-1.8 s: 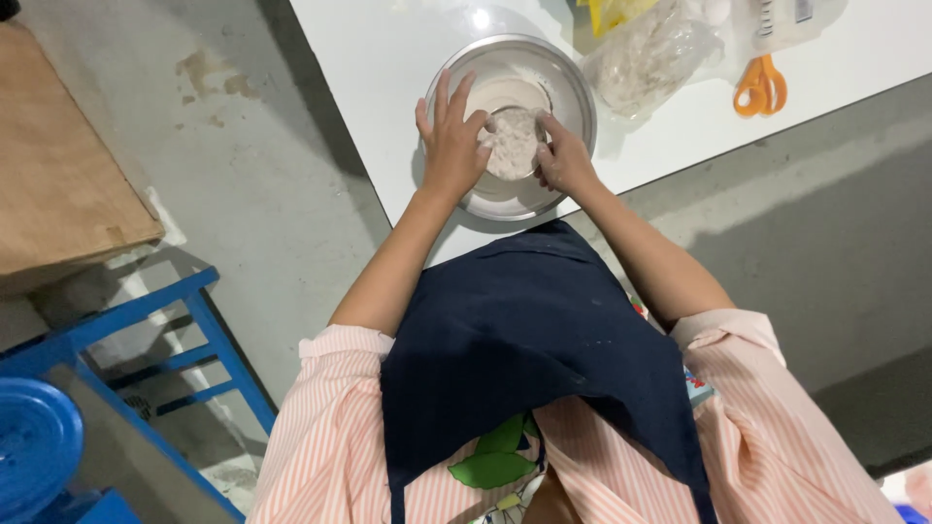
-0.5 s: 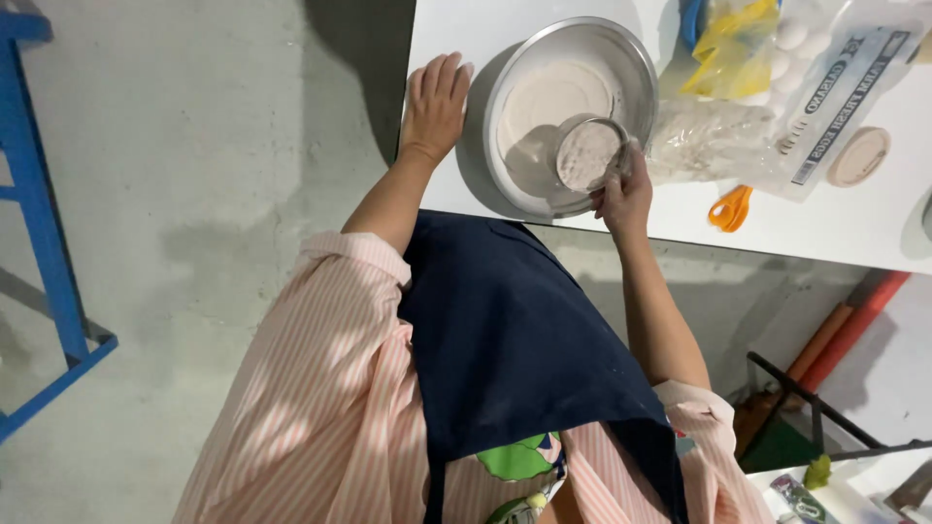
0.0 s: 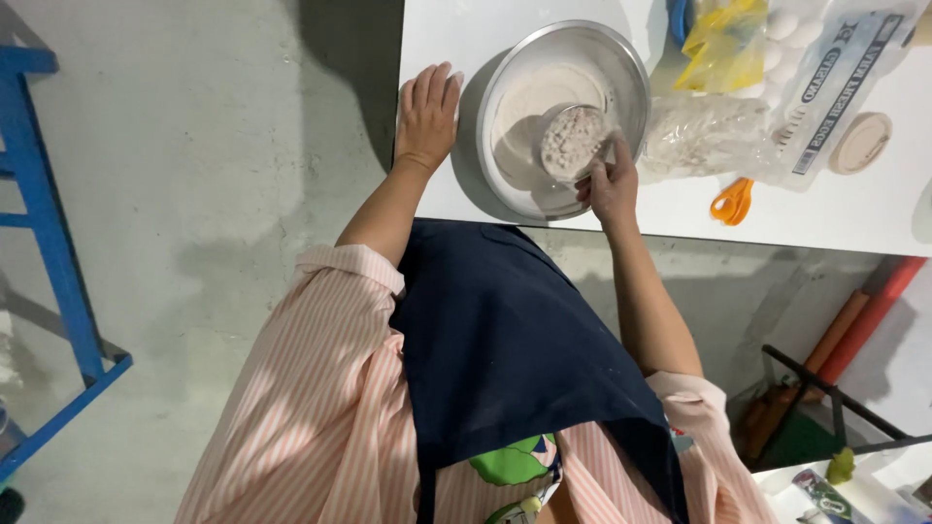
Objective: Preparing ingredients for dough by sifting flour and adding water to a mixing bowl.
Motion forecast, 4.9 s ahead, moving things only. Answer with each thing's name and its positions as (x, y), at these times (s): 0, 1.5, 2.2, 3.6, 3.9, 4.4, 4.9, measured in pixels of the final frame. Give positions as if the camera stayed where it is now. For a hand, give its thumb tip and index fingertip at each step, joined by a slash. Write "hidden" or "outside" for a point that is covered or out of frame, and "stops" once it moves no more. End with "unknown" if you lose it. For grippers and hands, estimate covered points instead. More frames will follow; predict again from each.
small round metal flour sieve: (574, 143) (564, 136) (569, 135) (601, 158) (616, 162) (624, 154) (621, 154)
left hand: (451, 110)/(455, 74) (449, 114)/(454, 78) (451, 113)/(456, 76) (595, 188)/(635, 109) (612, 188)/(646, 116) (621, 186)/(641, 109) (619, 190)/(636, 103)
right hand: (596, 163)/(611, 129) (588, 153)/(604, 116) (593, 155)/(611, 120) (607, 164)/(615, 144) (578, 159)/(573, 142) (601, 152)/(605, 119) (608, 145)/(599, 121)

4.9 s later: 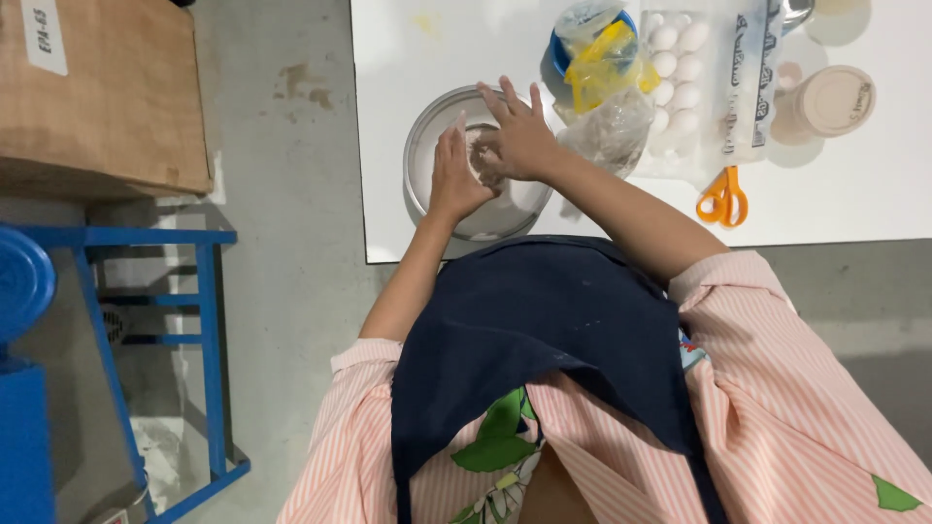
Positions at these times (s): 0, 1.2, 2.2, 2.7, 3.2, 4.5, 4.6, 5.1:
left hand: (501, 191)/(462, 114) (495, 185)/(459, 110) (484, 175)/(452, 97) (484, 180)/(457, 102) (487, 175)/(460, 103) (487, 182)/(464, 104) (488, 179)/(464, 107) (488, 187)/(465, 114)
right hand: (484, 159)/(478, 146) (469, 153)/(467, 145) (485, 136)/(497, 122) (483, 142)/(485, 153) (480, 159)/(489, 166) (482, 150)/(495, 156) (479, 145)/(489, 156) (478, 155)/(496, 156)

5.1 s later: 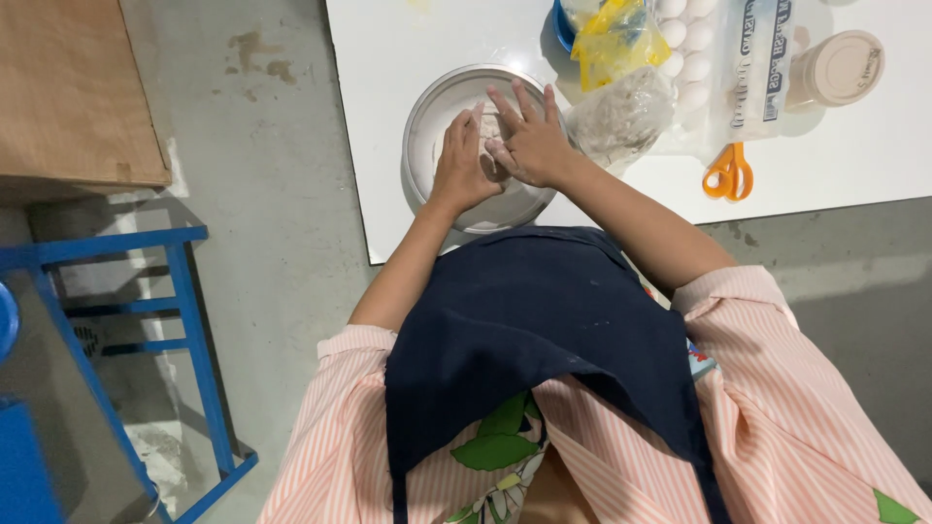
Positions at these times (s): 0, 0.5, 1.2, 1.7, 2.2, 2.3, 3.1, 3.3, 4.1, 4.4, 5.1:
small round metal flour sieve: (489, 144) (489, 143) (490, 143) (489, 147) (489, 149) (488, 150) (485, 119) (484, 128) (490, 150) (498, 162) (491, 162)
left hand: (504, 181)/(478, 105) (499, 181)/(477, 106) (510, 163)/(471, 100) (510, 163)/(474, 103) (507, 170)/(477, 107) (508, 177)/(472, 103) (500, 160)/(469, 68) (500, 165)/(466, 75) (377, 184)/(355, 164) (369, 178)/(340, 167) (360, 170)/(330, 163)
right hand: (491, 147)/(506, 145) (491, 148)/(512, 136) (498, 153)/(500, 141) (491, 152)/(494, 147) (486, 159)/(488, 151) (493, 159)/(500, 156) (507, 106)/(508, 83) (510, 120)/(499, 84) (518, 149)/(506, 118) (521, 159)/(518, 126) (511, 167)/(520, 131)

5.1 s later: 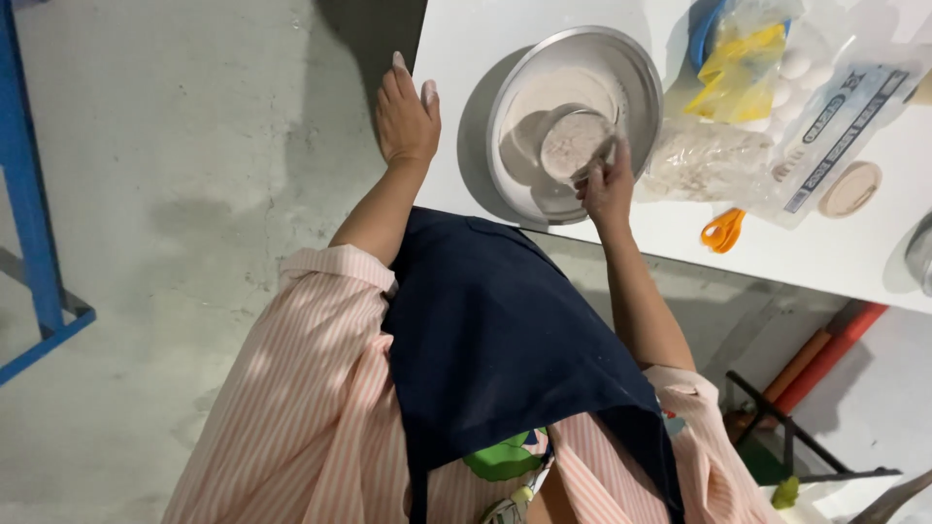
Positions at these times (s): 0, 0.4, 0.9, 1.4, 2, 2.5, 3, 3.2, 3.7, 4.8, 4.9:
small round metal flour sieve: (577, 146) (571, 150) (599, 144) (576, 151) (585, 138) (583, 145) (584, 147) (589, 153) (609, 154) (618, 186) (617, 185)
left hand: (431, 84)/(393, 55) (431, 85)/(394, 56) (427, 89)/(389, 59) (431, 87)/(393, 56) (431, 87)/(393, 57) (432, 86)/(396, 56) (503, 129)/(473, 55) (559, 210)/(596, 104) (599, 198)/(619, 106) (617, 209)/(621, 143) (615, 209)/(618, 139)
right hand: (599, 164)/(625, 131) (591, 168)/(617, 137) (603, 168)/(630, 134) (596, 170)/(622, 140) (603, 164)/(628, 131) (601, 164)/(627, 133) (609, 170)/(632, 136) (619, 163)/(633, 123) (626, 155)/(630, 127) (610, 177)/(606, 159) (613, 174)/(606, 158)

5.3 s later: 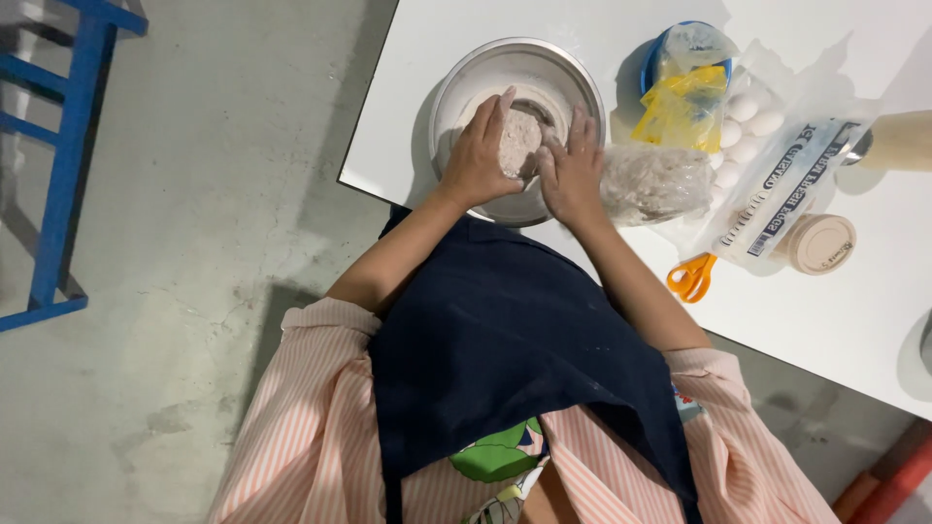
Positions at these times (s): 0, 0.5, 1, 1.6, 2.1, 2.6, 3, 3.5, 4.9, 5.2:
right hand: (540, 156)/(541, 137) (523, 137)/(531, 135) (530, 137)/(535, 132) (513, 137)/(524, 126) (525, 131)/(532, 119) (529, 148)/(528, 129) (537, 137)/(544, 111) (542, 143)/(545, 135) (530, 163)/(538, 151) (534, 146)/(529, 143)

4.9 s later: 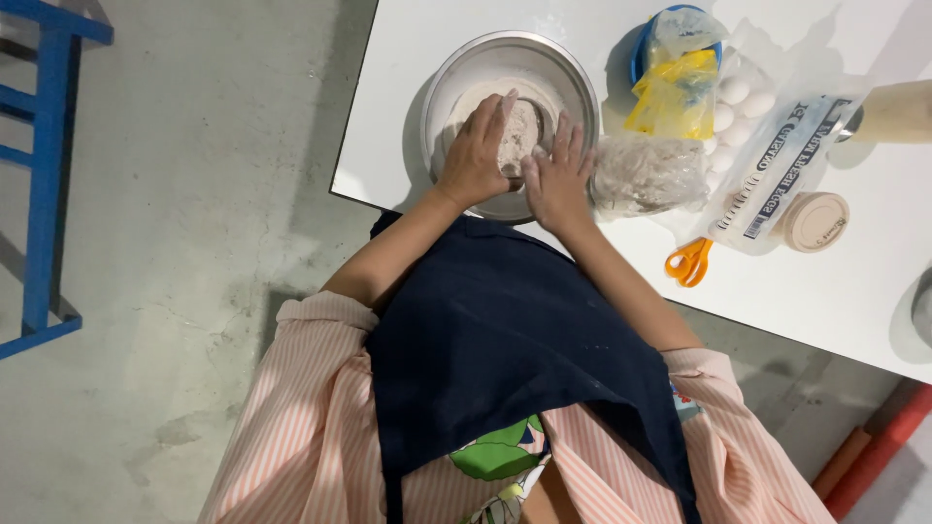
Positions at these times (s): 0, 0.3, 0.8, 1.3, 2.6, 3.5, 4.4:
small round metal flour sieve: (515, 138) (518, 141) (519, 143) (529, 147) (521, 141) (523, 115) (502, 153)
left hand: (521, 173)/(513, 94) (527, 175)/(511, 92) (521, 173)/(511, 95) (526, 192)/(526, 101) (518, 185)/(516, 94) (520, 160)/(526, 48) (484, 207)/(476, 110)
right hand: (527, 164)/(533, 149) (531, 148)/(524, 143) (526, 164)/(526, 158) (525, 178)/(530, 166) (525, 148)/(531, 140) (555, 115)/(550, 101) (536, 162)/(539, 128)

